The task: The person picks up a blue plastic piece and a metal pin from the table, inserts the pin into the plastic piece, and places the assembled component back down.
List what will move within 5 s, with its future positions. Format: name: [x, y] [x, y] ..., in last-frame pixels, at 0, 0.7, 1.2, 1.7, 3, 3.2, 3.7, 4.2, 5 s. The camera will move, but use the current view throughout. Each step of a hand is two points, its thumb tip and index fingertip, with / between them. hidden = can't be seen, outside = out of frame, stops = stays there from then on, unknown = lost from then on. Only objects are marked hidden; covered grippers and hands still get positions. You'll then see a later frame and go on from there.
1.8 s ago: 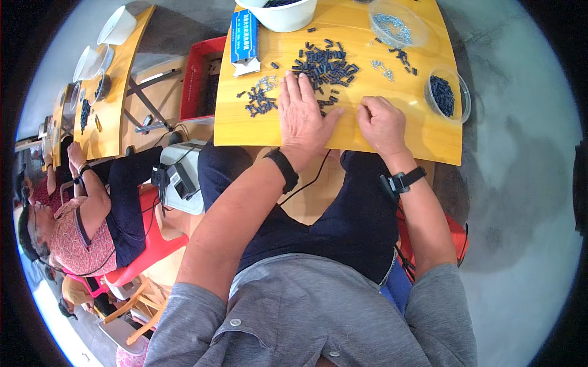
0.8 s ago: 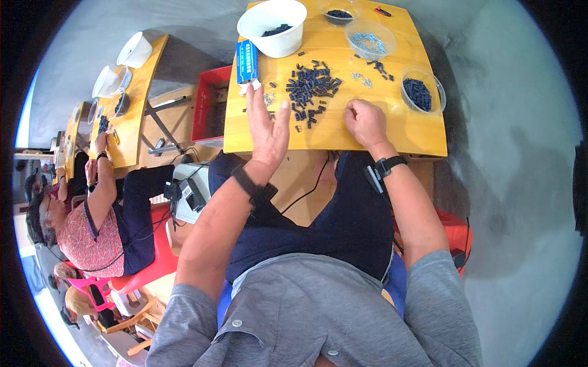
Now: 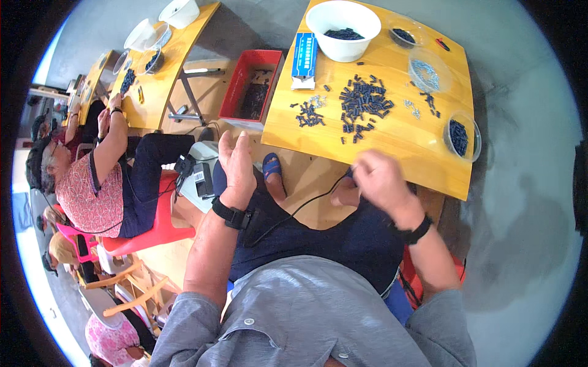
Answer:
left hand: [244, 134]/[230, 132] [245, 156]/[242, 153] [305, 215]/[308, 212] [277, 154]/[284, 141] [244, 130]/[243, 128] [226, 134]/[225, 131] [227, 128]/[226, 125] [224, 131]/[221, 129] [243, 129]/[242, 128]
right hand: [360, 164]/[361, 167] [300, 193]/[301, 194] [319, 194]/[322, 193] [330, 220]/[331, 215] [336, 173]/[339, 172] [330, 167]/[333, 166] [328, 158]/[331, 158] [345, 168]/[347, 168] [358, 159]/[360, 159]

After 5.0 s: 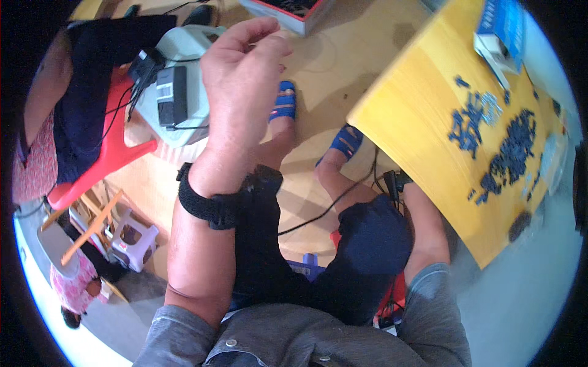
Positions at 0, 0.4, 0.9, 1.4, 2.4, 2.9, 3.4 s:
small dark plastic piece: [344, 96] [344, 96] [344, 96] [344, 96] [347, 94] [365, 111] hidden
left hand: [280, 33]/[275, 26] [230, 59]/[231, 56] [232, 70]/[236, 66] [243, 83]/[246, 77] [251, 80]/[249, 76] [277, 80]/[275, 71] [255, 66]/[252, 59]
right hand: [403, 128]/[404, 126] [374, 103]/[372, 104] [366, 96]/[368, 97] [364, 92]/[368, 93] [346, 100]/[350, 98] [364, 117]/[367, 114] [393, 176]/[398, 171]

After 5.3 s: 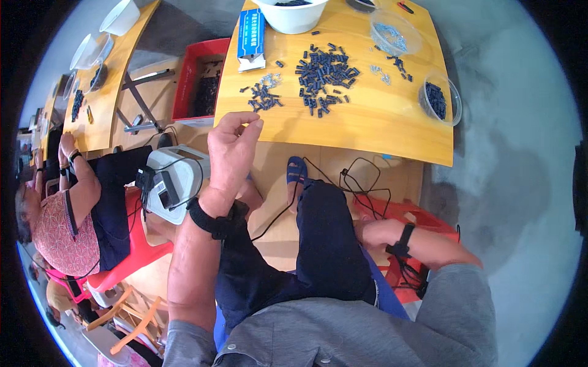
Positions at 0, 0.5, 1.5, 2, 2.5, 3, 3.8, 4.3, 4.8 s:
dark blue plastic sleeve: hidden hidden hidden hidden hidden hidden hidden [340, 88] [356, 96]
left hand: [257, 126]/[256, 123] [244, 128]/[242, 126] [288, 110]/[291, 100] [319, 119]/[319, 110] [298, 127]/[300, 124] [330, 150]/[328, 147] [308, 143]/[312, 142] [301, 143]/[303, 142] [314, 131]/[313, 123]
right hand: [361, 241]/[358, 240] [346, 241]/[342, 238] [346, 211]/[341, 208] [353, 214]/[351, 212] [369, 204]/[368, 202] [351, 162]/[350, 161] [352, 96]/[349, 91] [345, 90]/[346, 87] [363, 100]/[358, 96]

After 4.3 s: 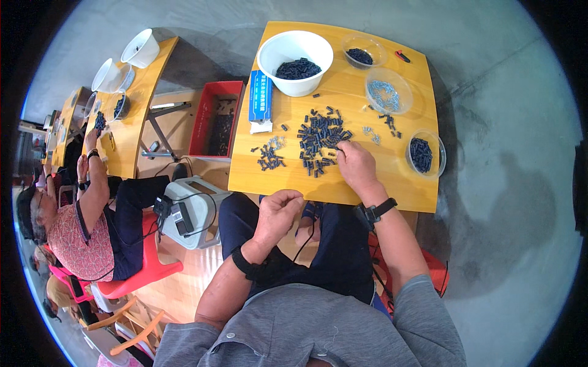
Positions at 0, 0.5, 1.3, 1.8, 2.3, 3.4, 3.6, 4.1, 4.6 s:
dark blue plastic sleeve: [337, 150] [346, 165] [320, 218] [318, 217] [312, 215] [311, 206] [315, 212] [313, 227] [316, 230]
small metal pin: hidden hidden hidden hidden hidden [354, 164] [341, 182] [318, 234] [319, 235]
left hand: [300, 201]/[302, 199] [310, 195]/[310, 187] [318, 217]/[320, 217] [312, 221]/[315, 217] [308, 219]/[310, 216] [309, 212]/[311, 207] [313, 217]/[316, 212] [312, 231]/[315, 225] [315, 233]/[319, 231]
right hand: [341, 152]/[342, 148] [351, 168]/[348, 165] [327, 217]/[320, 215] [367, 162]/[367, 160] [372, 149]/[373, 145] [356, 158]/[353, 159] [349, 182]/[343, 182] [329, 231]/[320, 230] [328, 232]/[322, 232]

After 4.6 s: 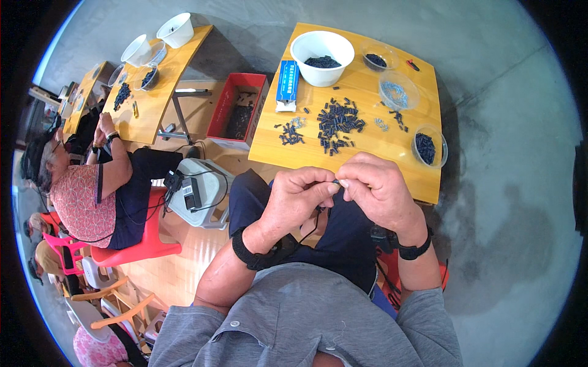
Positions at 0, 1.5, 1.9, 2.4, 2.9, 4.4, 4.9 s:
dark blue plastic sleeve: [335, 183] [331, 189] [331, 208] [332, 198] [335, 180] stops
small metal pin: [339, 183] [332, 189] [332, 208] [333, 197] [336, 180] hidden hidden
small dark blue plastic insert: hidden hidden [351, 141] [353, 143] [363, 139] [343, 179] [338, 177]
left hand: [334, 186]/[337, 185] [330, 192]/[334, 193] [330, 212]/[332, 212] [331, 202]/[333, 202] [333, 183]/[337, 180] [336, 188]/[342, 186] [334, 187]/[338, 186]
right hand: [347, 180]/[342, 179] [343, 193]/[338, 188] [345, 197]/[341, 198] [356, 146]/[358, 146] [363, 144]/[361, 143] [349, 181]/[347, 174] [344, 179]/[346, 175]

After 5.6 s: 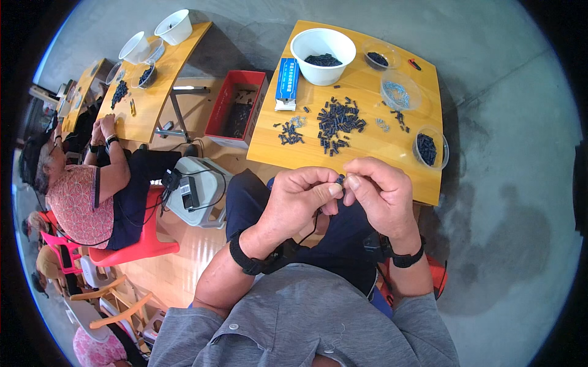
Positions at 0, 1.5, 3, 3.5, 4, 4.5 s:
left hand: [338, 184]/[343, 184] [339, 186]/[346, 185] [327, 175]/[326, 168] stops
right hand: [354, 178]/[347, 174] [354, 160]/[344, 207] [406, 138]/[409, 141] [347, 141]/[346, 139] [347, 138]/[348, 138] [354, 145]/[350, 141]

